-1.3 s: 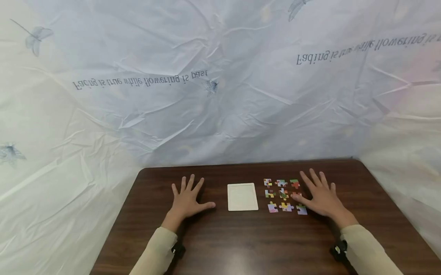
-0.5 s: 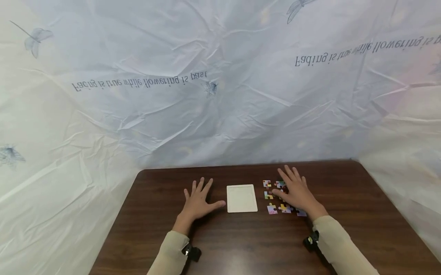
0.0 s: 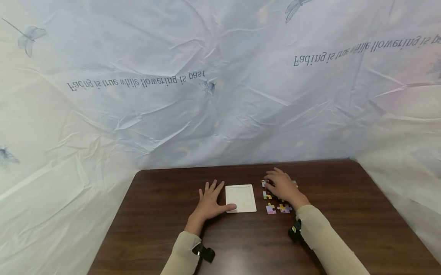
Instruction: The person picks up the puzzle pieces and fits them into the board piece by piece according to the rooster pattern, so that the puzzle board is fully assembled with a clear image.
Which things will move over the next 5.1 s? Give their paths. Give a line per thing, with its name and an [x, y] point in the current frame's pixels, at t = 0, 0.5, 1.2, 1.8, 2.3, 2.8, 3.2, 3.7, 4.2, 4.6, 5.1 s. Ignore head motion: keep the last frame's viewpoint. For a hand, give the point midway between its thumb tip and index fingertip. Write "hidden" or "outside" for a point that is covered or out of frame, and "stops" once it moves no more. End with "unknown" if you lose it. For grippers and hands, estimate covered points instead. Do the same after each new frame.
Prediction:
purple and yellow corner puzzle piece: [264, 183] [264, 184] [259, 185] [242, 188] [238, 190] [234, 189] stops
right hand: [267, 184] [263, 186] [258, 188] [242, 193] [238, 196] [234, 196] [232, 196] [232, 195] [233, 190] [236, 189] [275, 180]

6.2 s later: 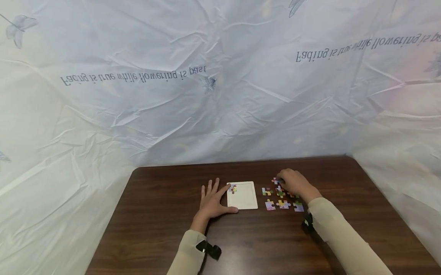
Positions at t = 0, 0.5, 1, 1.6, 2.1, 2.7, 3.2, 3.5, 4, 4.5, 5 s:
light blue edge puzzle piece: [278, 181] [276, 181] [268, 181] [254, 185] [246, 187] [240, 189] stops
right hand: [281, 184] [279, 184] [270, 186] [255, 189] [246, 190] [241, 193] [240, 193] [241, 191] [266, 181] [293, 184] [294, 186]

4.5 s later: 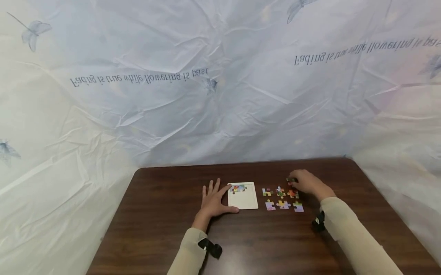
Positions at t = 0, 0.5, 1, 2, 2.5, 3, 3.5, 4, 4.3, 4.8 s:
green and red corner puzzle piece: [291, 181] [291, 182] [292, 182] [281, 181] [271, 182] [259, 185] [252, 187] [249, 188] stops
right hand: [292, 183] [293, 185] [293, 185] [280, 184] [271, 185] [258, 188] [251, 191] stops

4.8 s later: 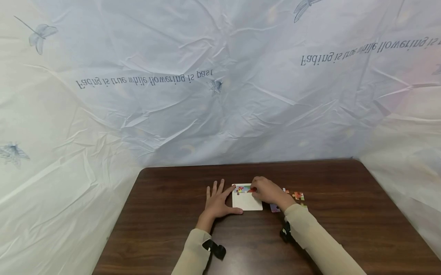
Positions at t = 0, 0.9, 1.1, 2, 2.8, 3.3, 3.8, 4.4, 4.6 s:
blue, green and purple edge puzzle piece: [271, 194] [271, 194] [271, 194] [271, 193] [263, 192] [255, 194] [248, 195] [240, 196] [239, 196]
right hand: [253, 194] [263, 184] [269, 188] [272, 196] [262, 196] [255, 196] [249, 198] [240, 199] [238, 200]

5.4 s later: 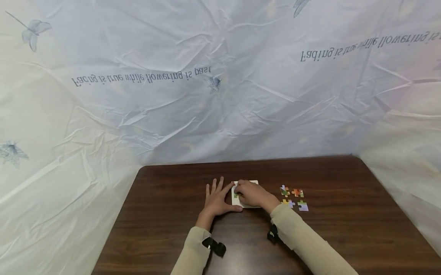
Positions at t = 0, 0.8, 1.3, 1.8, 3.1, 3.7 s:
green multicolored center puzzle piece: [285, 190] hidden hidden [285, 191] [286, 189] [276, 188]
right hand: [237, 198] [255, 191] [272, 188] [284, 190] [285, 193] [275, 191]

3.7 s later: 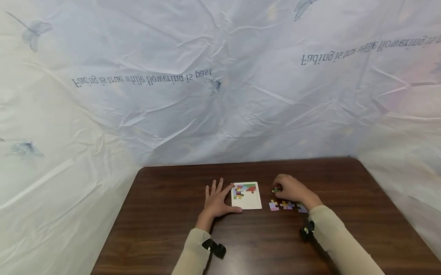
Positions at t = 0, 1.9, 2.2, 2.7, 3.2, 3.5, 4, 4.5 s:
green multicolored center puzzle piece: [276, 189] [249, 200] [246, 199] [244, 195] stops
right hand: [275, 193] [250, 204] [247, 204] [244, 200] [250, 191] [267, 189] [293, 191] [294, 195]

